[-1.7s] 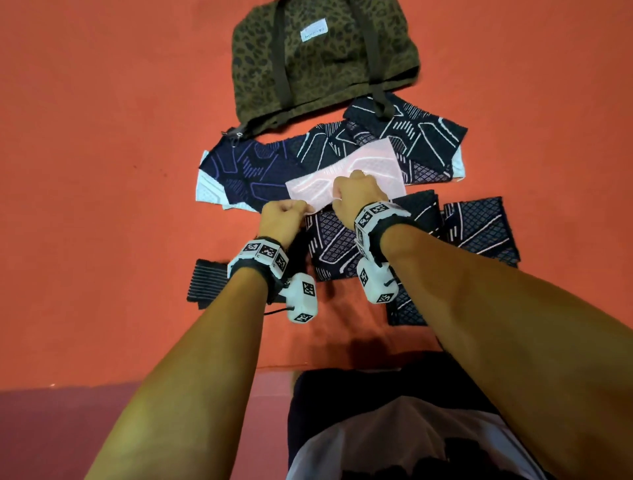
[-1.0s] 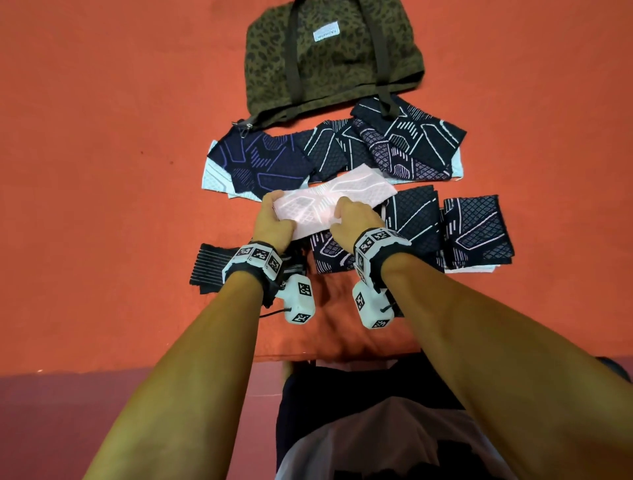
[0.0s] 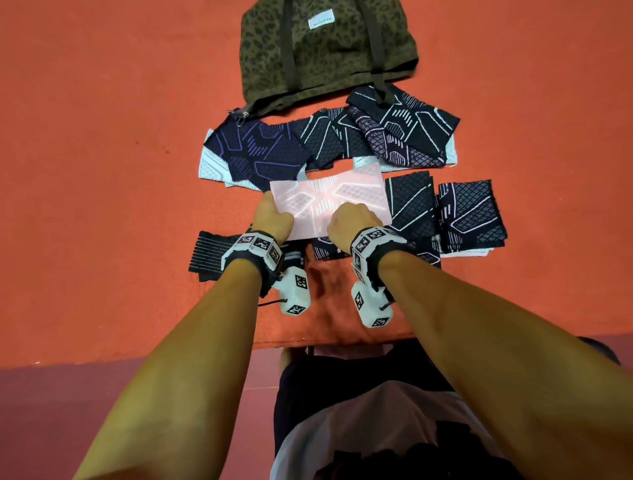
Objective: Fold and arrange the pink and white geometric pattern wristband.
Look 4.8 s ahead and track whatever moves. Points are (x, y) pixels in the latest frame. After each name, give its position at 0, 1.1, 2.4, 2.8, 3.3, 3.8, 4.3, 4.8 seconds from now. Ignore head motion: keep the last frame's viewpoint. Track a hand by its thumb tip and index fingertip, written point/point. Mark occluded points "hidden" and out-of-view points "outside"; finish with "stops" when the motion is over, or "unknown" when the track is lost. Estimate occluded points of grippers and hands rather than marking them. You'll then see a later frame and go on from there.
pink and white patterned wristband: (330, 201) (350, 197) (335, 223) (338, 217) (337, 218) (337, 210) stops
left hand: (286, 220)/(286, 199) (357, 196)/(352, 209) (316, 228)/(305, 220) (317, 223)/(310, 216) (323, 220)/(313, 209) (318, 217)/(323, 207) (320, 188)/(308, 172) (362, 141)/(359, 129)
right hand: (340, 226)/(341, 230) (370, 196)/(367, 203) (361, 220)/(369, 207) (373, 205)/(375, 192) (361, 215)/(376, 199) (360, 207)/(368, 205) (364, 182)/(367, 183) (384, 136)/(389, 135)

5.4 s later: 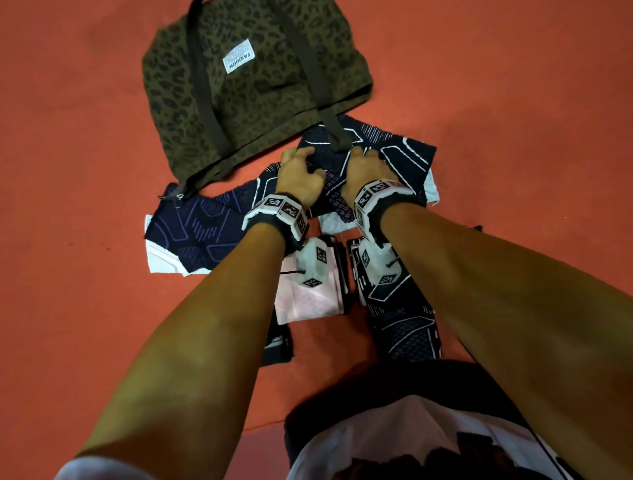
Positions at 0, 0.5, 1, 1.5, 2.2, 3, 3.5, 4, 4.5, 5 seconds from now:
black wristband with white lines: (371, 150) (352, 162) (312, 201) (307, 245) (303, 267) (309, 269) (329, 261) (320, 268) (313, 266) (310, 265)
left hand: (320, 172)/(310, 152) (299, 189)/(303, 177) (274, 238)/(277, 237) (268, 284)/(251, 266) (269, 328)/(258, 308) (295, 306)/(284, 323) (336, 295)/(328, 298) (296, 285)/(292, 283) (289, 275)/(277, 282) (286, 290)/(286, 282)
right hand: (346, 190)/(358, 157) (345, 189)/(354, 175) (317, 242)/(319, 226) (291, 293)/(293, 272) (317, 334)/(316, 309) (317, 303)/(304, 289) (344, 277)/(343, 264) (341, 272)/(348, 270) (327, 278)/(337, 276) (318, 284)/(310, 274)

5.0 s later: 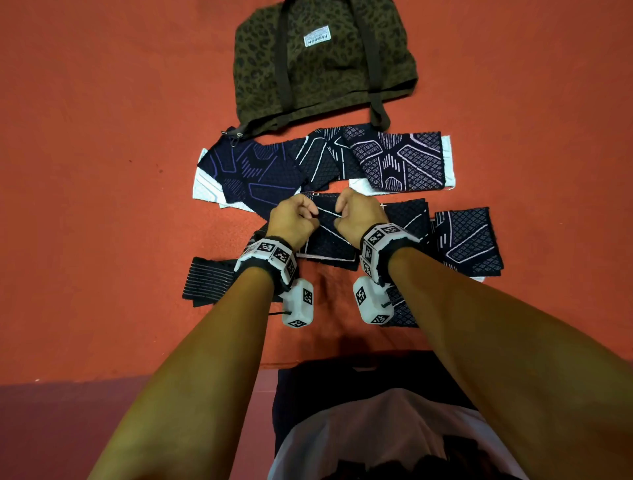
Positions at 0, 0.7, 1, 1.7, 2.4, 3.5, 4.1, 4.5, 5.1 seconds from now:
black wristband with pink lattice pattern: (394, 160) (394, 160) (394, 160) (397, 159) (325, 161) (302, 205) (332, 196) (335, 198) (332, 205)
left hand: (312, 225)/(315, 215) (329, 201)/(329, 196) (350, 181)/(352, 179) (371, 165)/(369, 171) (314, 168)/(324, 171) (262, 223)/(274, 218) (324, 212)/(329, 211) (324, 207)/(327, 204) (308, 212)/(295, 203)
right hand: (343, 221)/(338, 210) (359, 203)/(362, 189) (372, 190)/(382, 173) (373, 192)/(389, 171) (323, 186)/(327, 180) (308, 230)/(304, 209) (348, 215)/(346, 199) (345, 192)/(355, 201) (358, 210)/(367, 187)

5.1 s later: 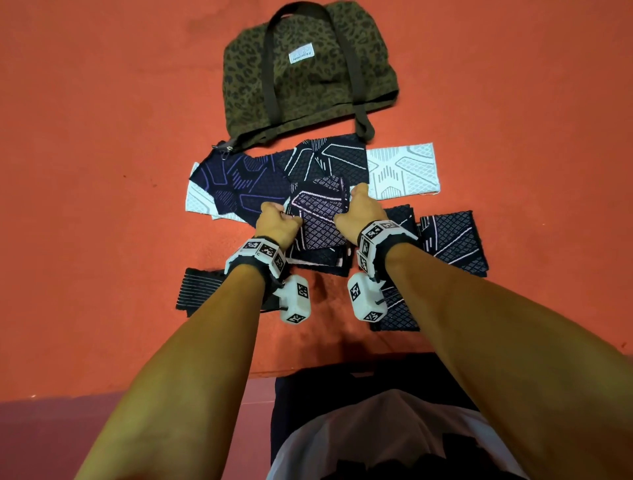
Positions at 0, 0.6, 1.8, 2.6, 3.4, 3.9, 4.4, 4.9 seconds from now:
black wristband with pink lattice pattern: (320, 213) (312, 235) (316, 235) (315, 236) (302, 251) stops
navy wristband with purple lines: (240, 183) (240, 183) (240, 183) (240, 183) (240, 183) (232, 178) (236, 183) (227, 190)
left hand: (297, 220)/(284, 212) (294, 229)/(295, 221) (299, 249)/(305, 226) (301, 254)/(308, 225) (240, 228)/(238, 217) (220, 210)/(217, 201) (226, 205)/(224, 204) (230, 215)/(226, 212)
right hand: (345, 217)/(353, 195) (329, 236)/(334, 244) (323, 249)/(326, 224) (327, 251)/(324, 221) (258, 211)/(261, 207) (243, 194)/(252, 173) (244, 197)/(252, 179) (237, 198)/(239, 182)

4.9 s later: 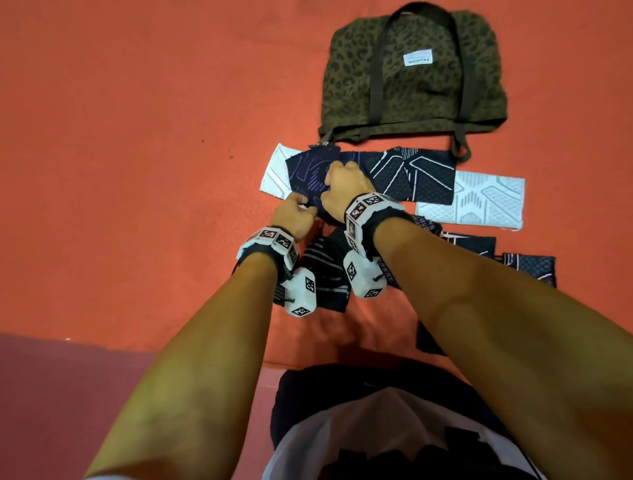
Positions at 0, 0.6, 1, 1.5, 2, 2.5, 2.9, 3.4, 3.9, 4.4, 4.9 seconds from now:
navy wristband with purple lines: (318, 183) (348, 218) (362, 228) (364, 240) (377, 247) (378, 240) (387, 242) (371, 229) (371, 226) (405, 243) (402, 251)
left hand: (314, 208)/(308, 203) (322, 221)/(313, 205) (338, 230)/(328, 215) (341, 237)/(354, 230) (353, 253)/(346, 223) (352, 243)/(345, 225) (355, 244)/(353, 237) (344, 243)/(330, 233) (362, 203)/(355, 189) (396, 237)/(401, 231) (385, 239)/(379, 228)
right hand: (332, 194)/(333, 178) (359, 194)/(359, 187) (377, 216)/(368, 192) (384, 224)/(370, 206) (380, 207)/(377, 207) (406, 247)/(409, 226) (427, 235)/(428, 216) (383, 260)/(380, 228) (393, 260)/(381, 228) (436, 231)/(431, 241) (426, 262)/(429, 269)

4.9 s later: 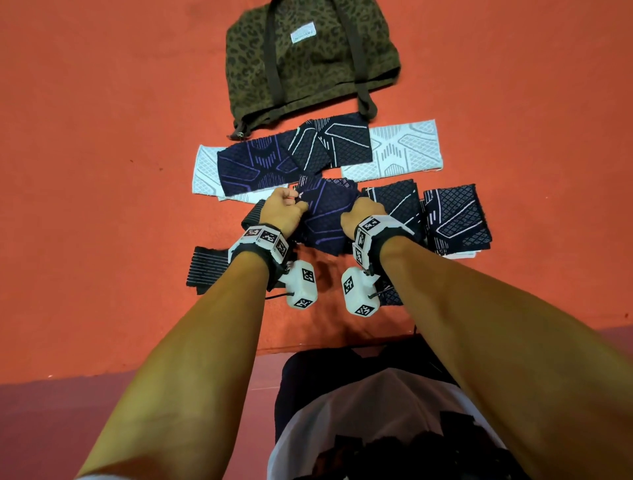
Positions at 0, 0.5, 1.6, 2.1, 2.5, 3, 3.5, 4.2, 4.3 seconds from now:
black wristband with white lines: (328, 141) (328, 141) (328, 141) (328, 141) (328, 141) (325, 143) (325, 144) (306, 135) (299, 133)
left hand: (308, 205)/(300, 197) (306, 205)/(303, 207) (308, 207)/(305, 200) (300, 184)/(293, 188) (287, 155)/(283, 155) (298, 155)/(296, 153) (300, 150)/(298, 142) (283, 148)/(282, 138) (274, 147)/(275, 135)
right hand: (349, 217)/(353, 222) (350, 202)/(357, 206) (324, 201)/(326, 194) (326, 174)/(322, 176) (328, 150)/(327, 151) (337, 148)/(344, 146) (338, 150)/(352, 143) (332, 144)/(327, 133) (328, 145)/(320, 134)

